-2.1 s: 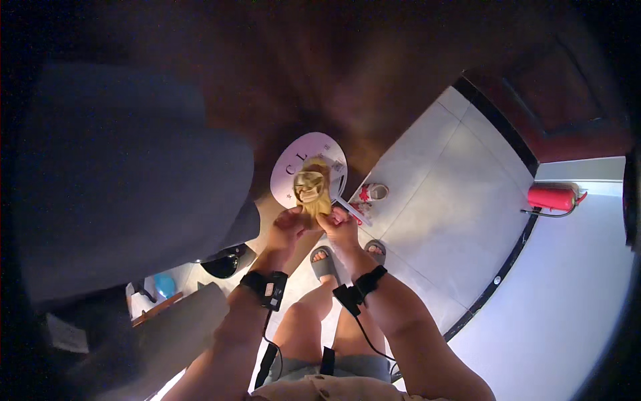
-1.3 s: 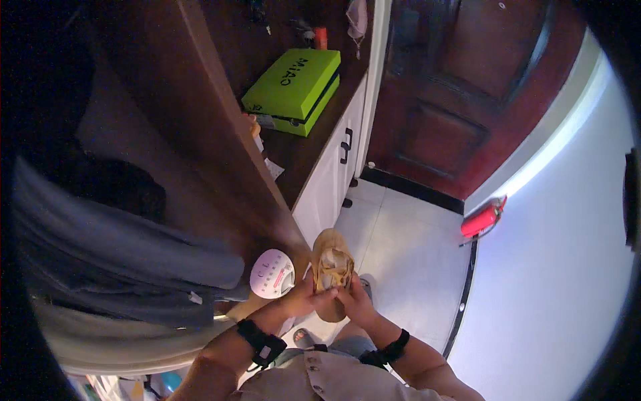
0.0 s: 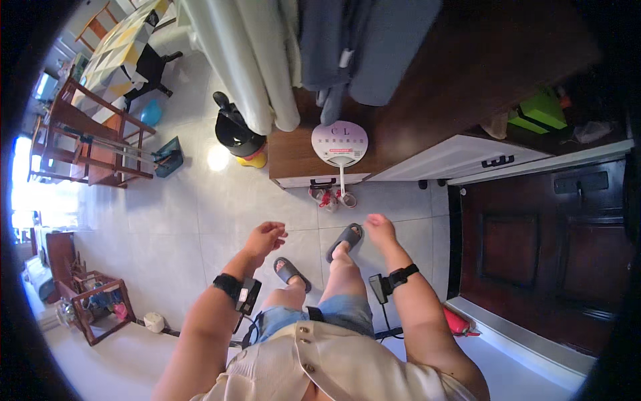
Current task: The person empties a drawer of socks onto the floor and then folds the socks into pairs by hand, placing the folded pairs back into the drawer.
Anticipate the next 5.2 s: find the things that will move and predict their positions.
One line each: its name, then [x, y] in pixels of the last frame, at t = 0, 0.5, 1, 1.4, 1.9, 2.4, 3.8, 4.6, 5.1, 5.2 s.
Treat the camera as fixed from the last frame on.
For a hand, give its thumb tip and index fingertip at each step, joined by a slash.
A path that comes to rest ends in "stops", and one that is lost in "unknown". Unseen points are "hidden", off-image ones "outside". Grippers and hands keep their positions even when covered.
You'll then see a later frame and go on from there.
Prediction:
round pink hand fan: [340, 143] [340, 143] [364, 174] [546, 184] [564, 110] [552, 110] hidden hidden hidden hidden
beige sneaker with red laces: [322, 197] [322, 197] [322, 197] [322, 197] [322, 197] [322, 197] [322, 197] [310, 215] [273, 209] [263, 203]
beige sneaker with red laces: [346, 197] [346, 197] [346, 197] [346, 197] [346, 197] [346, 197] [351, 195] [335, 220] [288, 212] [278, 205]
left hand: [282, 229]/[284, 226] [278, 261]/[279, 259] [359, 251]/[365, 239] [492, 239]/[497, 226] [514, 159]/[512, 135] [353, 191]/[358, 184] [314, 213]/[317, 198] [311, 230]/[313, 220] [275, 219]/[272, 212] [268, 213]/[267, 206]
right hand: [365, 221]/[370, 214] [342, 188]/[354, 186] [378, 257]/[379, 254] [482, 232]/[476, 232] [529, 93]/[526, 99] [409, 180]/[408, 184] [352, 211]/[355, 205] [326, 233]/[326, 222] [284, 229]/[279, 221] [276, 222]/[271, 214]

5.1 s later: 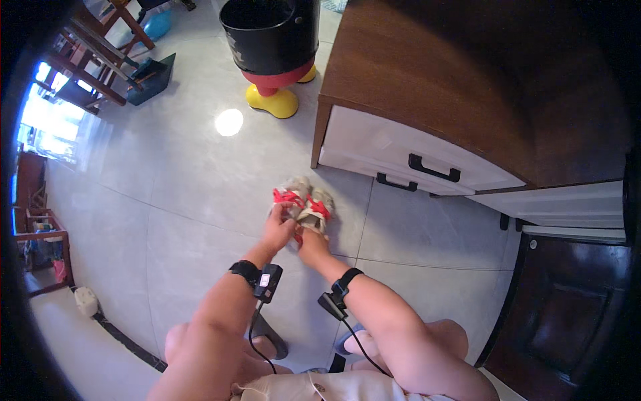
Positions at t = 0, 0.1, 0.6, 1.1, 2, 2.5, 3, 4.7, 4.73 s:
beige sneaker with red laces: [289, 198] [275, 183] [231, 127] stops
beige sneaker with red laces: [314, 213] [301, 195] [255, 137] stops
white upper drawer with black handle: [433, 162] [433, 162] [433, 162] [425, 177] [416, 261] [438, 155] stops
left hand: [289, 219]/[287, 204] [281, 204]/[282, 189] [300, 186]/[295, 162] [351, 199]/[358, 154] [372, 241]/[355, 241] [363, 191]/[385, 142] [364, 161]/[372, 121] [372, 118]/[384, 73] [374, 119]/[387, 75]
right hand: [302, 243]/[296, 225] [291, 226]/[285, 207] [403, 187]/[405, 168] [414, 214]/[429, 185] [410, 307]/[423, 268] [471, 186]/[484, 140] [456, 173]/[456, 154] [416, 181]/[419, 153] [409, 193]/[410, 167]

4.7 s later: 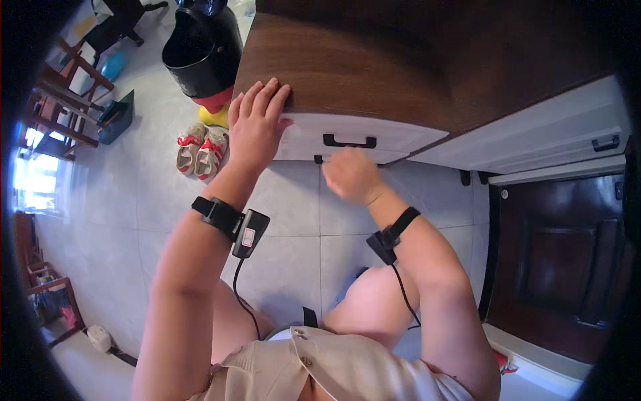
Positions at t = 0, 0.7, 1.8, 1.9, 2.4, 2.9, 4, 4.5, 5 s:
white lower drawer with black handle: [327, 156] [339, 218] [335, 243] stops
bundle of assorted socks: hidden [338, 175] [339, 185] [339, 184] [340, 189] [282, 185] [219, 221] stops
cream white sock: hidden hidden hidden hidden hidden hidden [358, 218] [303, 205] [205, 220]
orange-tan and gray sock bunch: hidden hidden [291, 177] [291, 177] [291, 177] [291, 177] [291, 177] [293, 174] [264, 198]
left hand: [286, 121]/[286, 84] [306, 209]/[300, 180] [339, 213]/[319, 165] [341, 212]/[318, 167] [347, 212]/[325, 168] [264, 227]/[264, 190] [302, 225]/[309, 208] [291, 213]/[285, 196] [197, 231]/[190, 217]
right hand: [340, 172]/[336, 151] [339, 250]/[333, 228] [348, 190]/[359, 171] [345, 188]/[355, 168] [351, 184]/[352, 175] [295, 193]/[305, 174] [368, 222]/[370, 209] [298, 187]/[289, 159] [282, 220]/[271, 180]

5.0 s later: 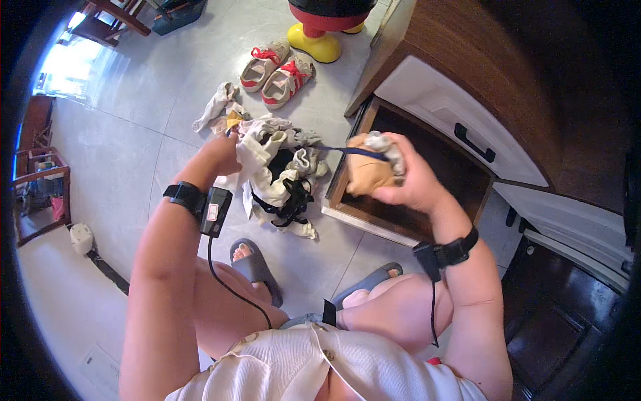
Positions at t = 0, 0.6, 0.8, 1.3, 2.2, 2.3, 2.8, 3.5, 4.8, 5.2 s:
white lower drawer with black handle: [386, 234] [386, 234] [397, 210] [393, 221] [400, 225] stops
bundle of assorted socks: [272, 165] [272, 165] [272, 165] [269, 165] [235, 157] stops
orange-tan and gray sock bunch: [373, 165] [249, 163] [251, 161] [211, 186] stops
black sock with white logo: hidden hidden hidden hidden [232, 173] [232, 173] [232, 173] [246, 159] [254, 219] [240, 216]
black sock with pale trim: hidden hidden hidden hidden [231, 191] [231, 191] [231, 191] [246, 169] [236, 208] [225, 208]
left hand: [238, 161]/[235, 142] [265, 200]/[275, 180] [272, 197]/[279, 176] [272, 185]/[284, 166] [188, 224]/[183, 214] [192, 234]/[188, 222] unknown
right hand: [368, 196]/[369, 141] [348, 205]/[331, 186] [368, 202]/[368, 174] [367, 218]/[372, 198] [284, 202]/[270, 186] [278, 197]/[261, 184] [276, 193]/[267, 187] [252, 162]/[255, 160] [263, 232]/[261, 212] [244, 237]/[257, 207]

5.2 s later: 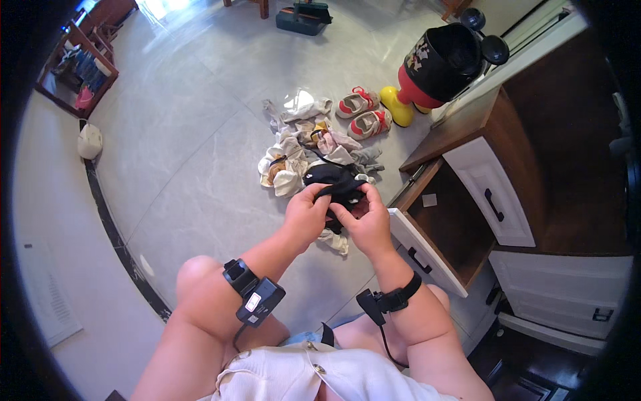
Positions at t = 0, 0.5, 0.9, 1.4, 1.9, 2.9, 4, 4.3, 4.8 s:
black sock with white logo: [339, 188] [343, 196] [369, 193] [347, 202] [350, 228] [371, 237] [365, 242] [373, 236] [397, 221]
black sock with pale trim: [324, 177] [329, 182] [316, 185] [334, 190] [340, 211] [332, 200] [331, 192] [334, 192] [366, 185]
left hand: [329, 195]/[334, 190] [321, 188]/[329, 178] [298, 176]/[304, 164] [339, 209]/[342, 190] [330, 207]/[323, 196] [348, 219]/[354, 197] [335, 183]/[346, 178] [337, 188]/[352, 191] [304, 159]/[319, 172]
right hand: [335, 206]/[354, 188] [354, 205]/[357, 196] [410, 184]/[408, 184] [338, 219]/[350, 205] [353, 228]/[350, 213] [373, 196]/[366, 198] [360, 213]/[364, 208] [373, 195]/[371, 186] [437, 170]/[428, 170]

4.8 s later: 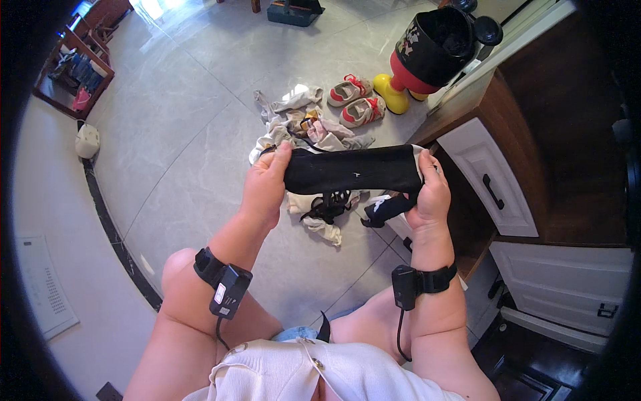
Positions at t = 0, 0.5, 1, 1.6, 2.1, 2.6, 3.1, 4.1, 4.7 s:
black sock with white logo: [387, 209] [388, 209] [386, 210] [385, 207] [342, 200] [342, 199] [352, 191] [343, 224] [352, 169]
black sock with pale trim: [351, 169] [354, 169] [349, 170] [294, 203] [328, 208] [320, 224] [338, 238] [321, 258] [310, 218]
left hand: [286, 143]/[301, 157] [292, 144]/[307, 150] [273, 138]/[288, 137] [338, 230]/[346, 199] [337, 195]/[329, 194] [308, 200]/[307, 189] [338, 217]/[339, 201] [332, 253]/[355, 229] [321, 168]/[328, 166]
right hand: [427, 153]/[419, 154] [431, 154]/[422, 154] [436, 151]/[421, 150] [431, 167]/[421, 151] [339, 208]/[345, 190] [339, 232]/[327, 204] [354, 188]/[365, 165] [329, 180]/[319, 187] [417, 161]/[403, 160]

